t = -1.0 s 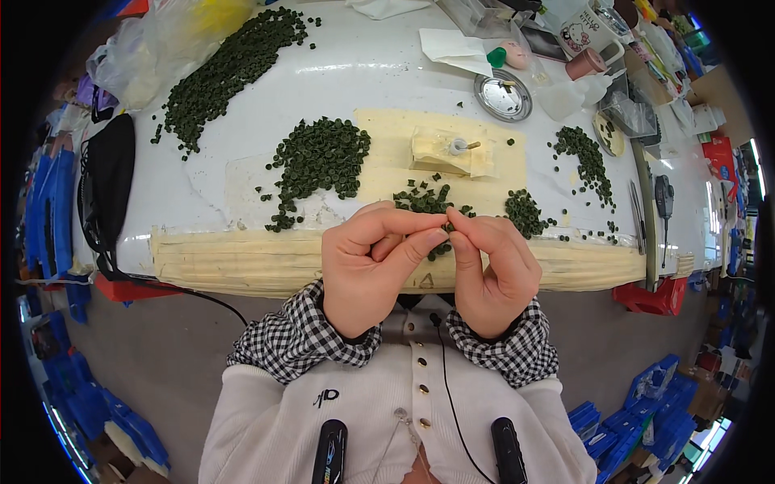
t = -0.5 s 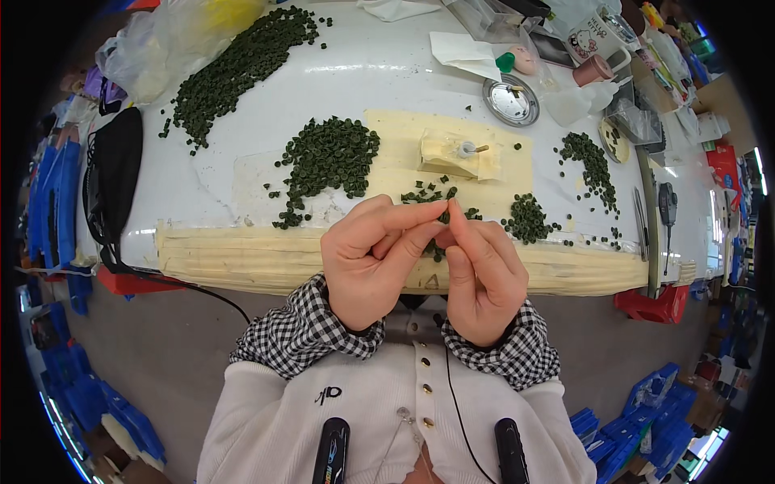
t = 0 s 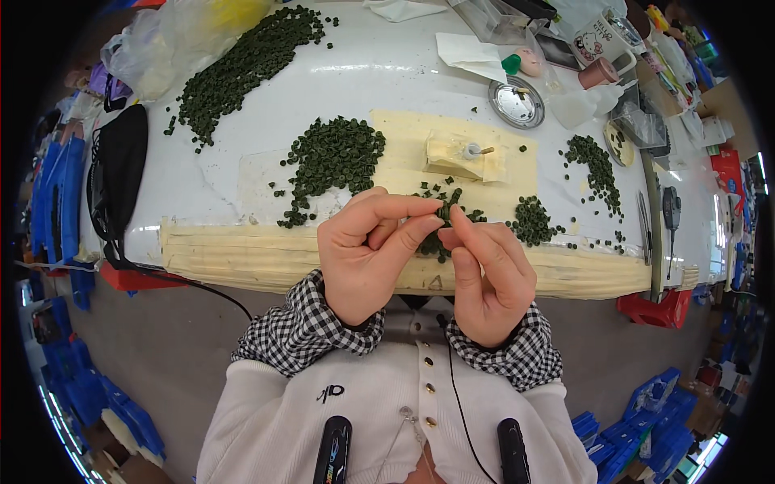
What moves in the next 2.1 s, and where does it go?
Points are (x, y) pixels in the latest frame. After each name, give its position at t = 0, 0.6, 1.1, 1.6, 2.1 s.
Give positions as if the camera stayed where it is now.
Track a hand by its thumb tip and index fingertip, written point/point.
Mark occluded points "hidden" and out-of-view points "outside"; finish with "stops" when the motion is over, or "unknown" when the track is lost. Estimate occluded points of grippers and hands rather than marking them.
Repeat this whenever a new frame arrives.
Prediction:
right hand: (453, 247)/(456, 208) (454, 242)/(447, 208) (458, 237)/(450, 204) (482, 215)/(484, 176) (503, 160)/(505, 143)

